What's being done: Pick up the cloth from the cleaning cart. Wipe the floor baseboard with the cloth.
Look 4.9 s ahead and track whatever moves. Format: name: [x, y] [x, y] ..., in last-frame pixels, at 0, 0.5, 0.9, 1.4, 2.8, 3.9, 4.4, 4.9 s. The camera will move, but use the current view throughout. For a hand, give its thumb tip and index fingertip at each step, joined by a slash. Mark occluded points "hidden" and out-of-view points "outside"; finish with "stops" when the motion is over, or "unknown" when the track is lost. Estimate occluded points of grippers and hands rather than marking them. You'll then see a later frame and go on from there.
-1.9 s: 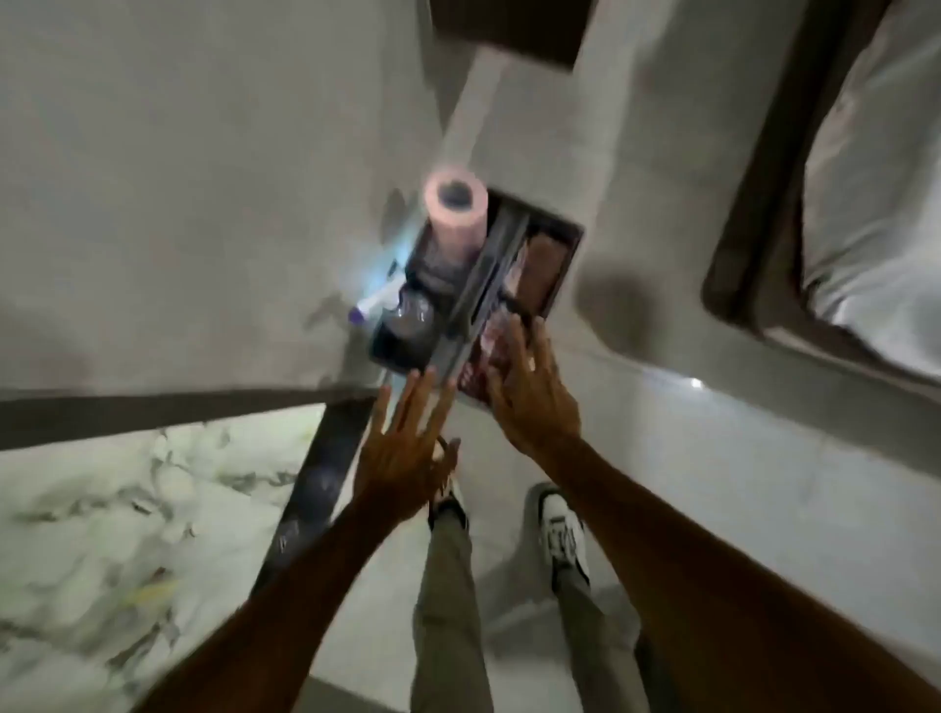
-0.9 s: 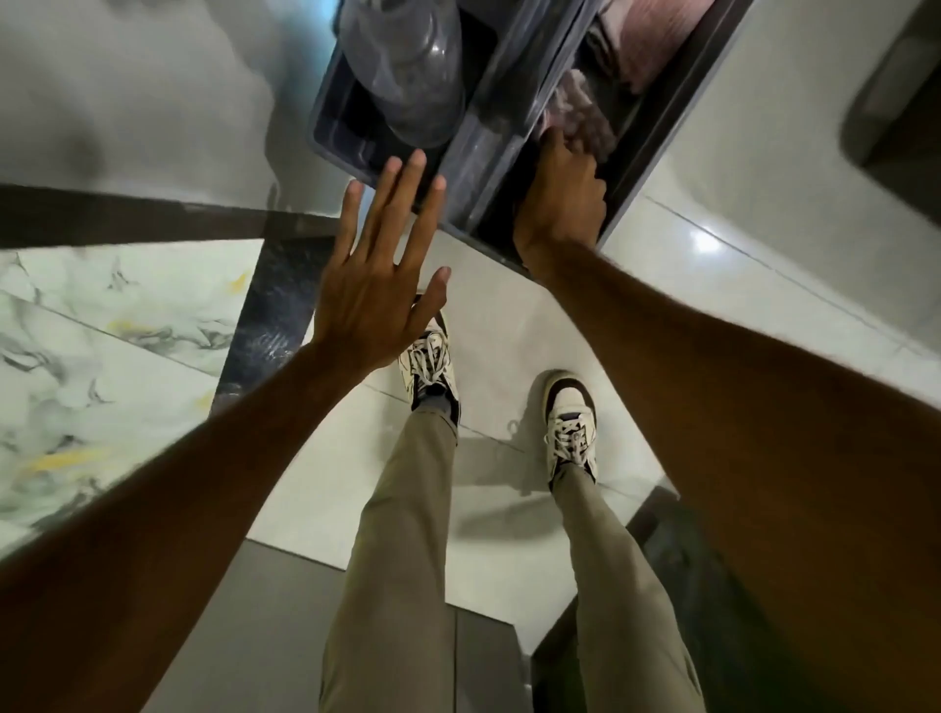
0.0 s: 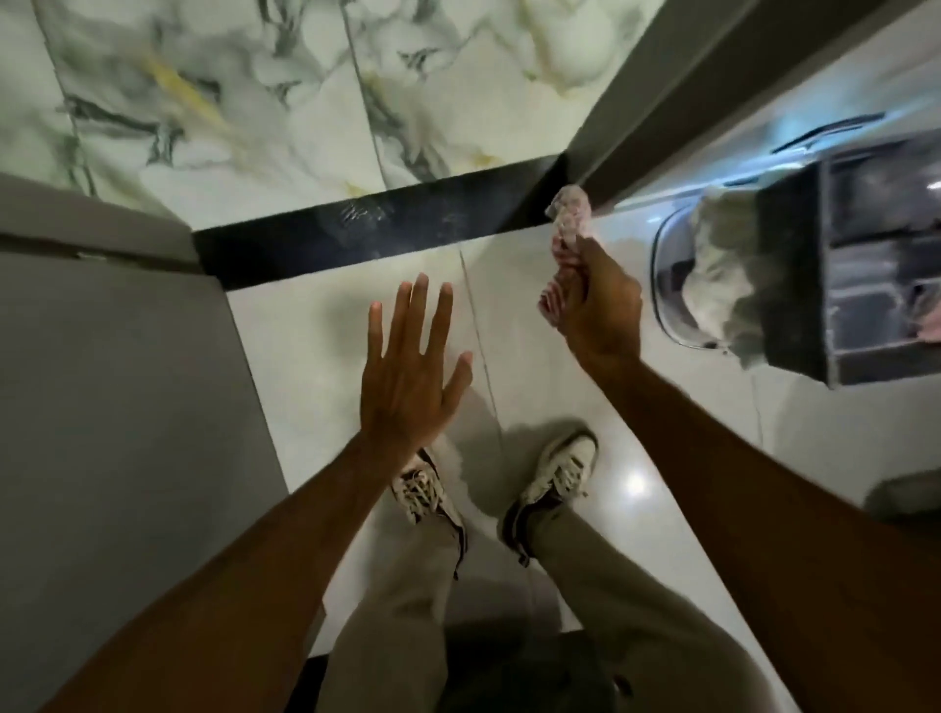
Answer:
crumpled pink and white cloth: [566, 250] [495, 218] [498, 173] [516, 171] [473, 222] [409, 236] [346, 253] [300, 264]
left hand: [466, 348]/[438, 287] [434, 300]/[428, 268] [436, 297]/[436, 264] [436, 297]/[435, 264] [398, 305]/[386, 276] [357, 327]/[335, 303] [350, 326]/[327, 303] [342, 324]/[313, 305]
right hand: [568, 265]/[558, 247] [505, 212]/[521, 197] [497, 177]/[512, 147] [510, 172]/[525, 143] [476, 237]/[488, 210] [423, 260]/[422, 229] [371, 276]/[356, 251] [324, 286]/[308, 263]

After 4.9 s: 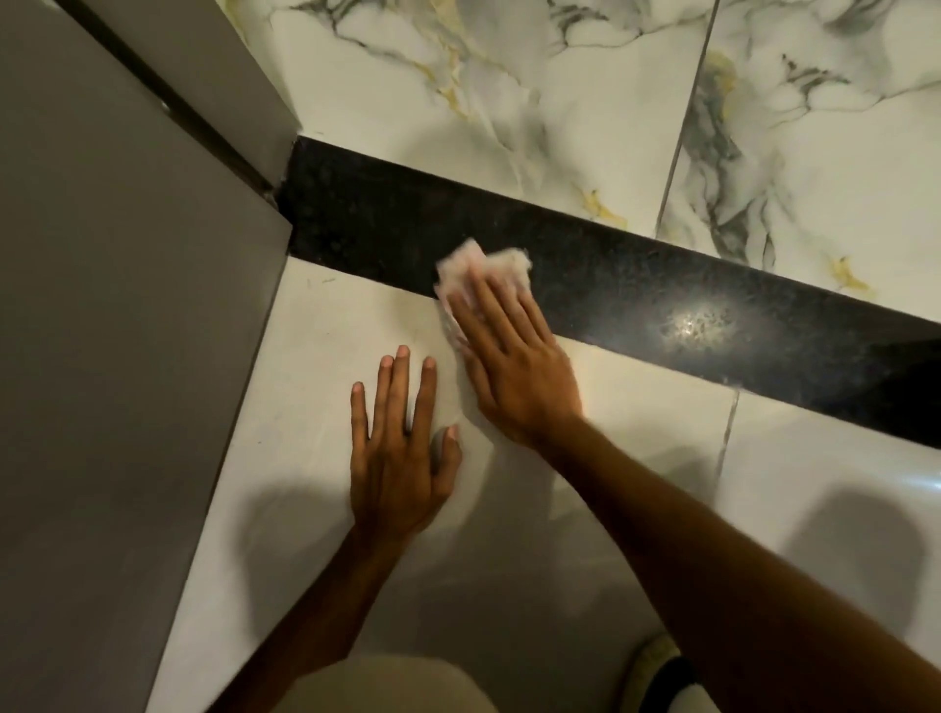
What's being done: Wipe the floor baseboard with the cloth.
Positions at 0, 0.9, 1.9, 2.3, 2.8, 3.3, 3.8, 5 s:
crumpled pink and white cloth: [482, 284] [531, 230] [469, 232] [430, 282] [607, 326] [768, 353] outside [882, 483]
left hand: [448, 419]/[420, 359] [396, 406]/[356, 356] [397, 406]/[343, 357] [384, 407]/[330, 362] [511, 451]/[493, 385] [635, 457]/[629, 385] [684, 452]/[688, 383] [760, 502]/[755, 414]
right hand: [468, 342]/[462, 286] [495, 257]/[516, 206] [452, 282]/[450, 225] [434, 339]/[417, 288] [577, 381]/[584, 323] [719, 396]/[749, 345] [939, 405]/outside [806, 533]/[877, 468]

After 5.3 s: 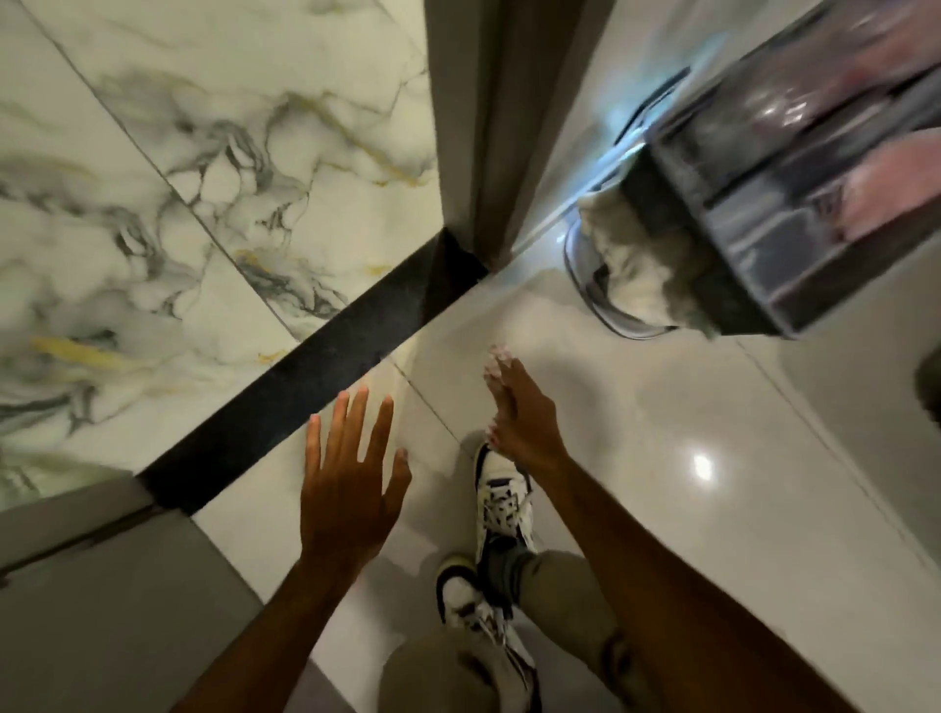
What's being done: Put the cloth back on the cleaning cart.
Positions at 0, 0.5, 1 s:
crumpled pink and white cloth: [498, 375] outside [820, 231]
left hand: [398, 449]/[375, 403] [790, 240]/[760, 165] [721, 280]/[709, 211]
right hand: [489, 407]/[500, 367] [937, 189]/outside [729, 236]/[802, 217]

